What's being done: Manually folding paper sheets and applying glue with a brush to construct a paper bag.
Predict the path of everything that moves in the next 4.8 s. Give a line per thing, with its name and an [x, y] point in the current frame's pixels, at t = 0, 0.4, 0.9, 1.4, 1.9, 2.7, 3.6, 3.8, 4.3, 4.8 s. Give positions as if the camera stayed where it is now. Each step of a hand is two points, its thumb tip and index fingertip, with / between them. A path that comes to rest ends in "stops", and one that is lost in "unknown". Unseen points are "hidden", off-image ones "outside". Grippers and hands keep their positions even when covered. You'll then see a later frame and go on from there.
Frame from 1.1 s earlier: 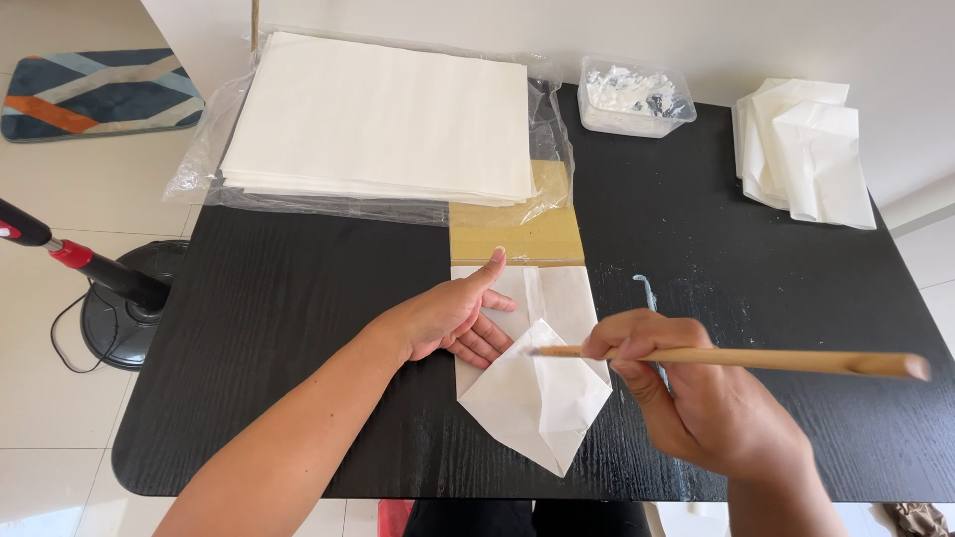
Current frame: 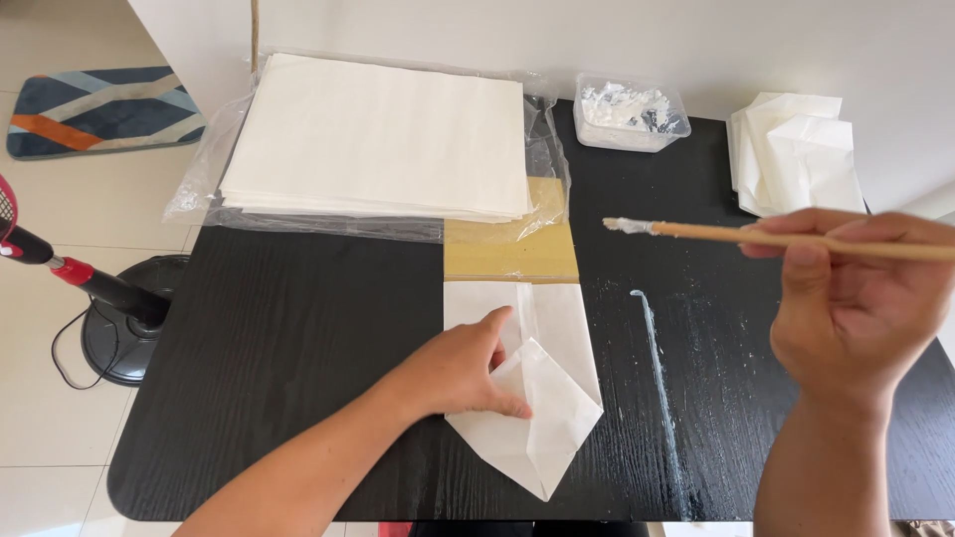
wooden glue brush: [791, 240] [786, 110] [742, 117] [687, 142] [681, 152] stops
left hand: [530, 422]/[510, 309] [534, 401]/[509, 305] [530, 411]/[512, 297] [548, 442]/[519, 305] [522, 407]/[508, 298] [511, 412]/[510, 295] [516, 399]/[526, 302] [519, 408]/[552, 319] [507, 461]/[534, 394] [534, 502]/[529, 417]
right hand: [801, 235]/[853, 231] [783, 93]/[814, 96] [714, 109]/[726, 113] [658, 129]/[674, 138] [646, 191]/[677, 163] [566, 406]/[585, 366] [557, 394]/[550, 367] [555, 396]/[539, 376] [572, 443]/[533, 413] [552, 492]/[531, 423]

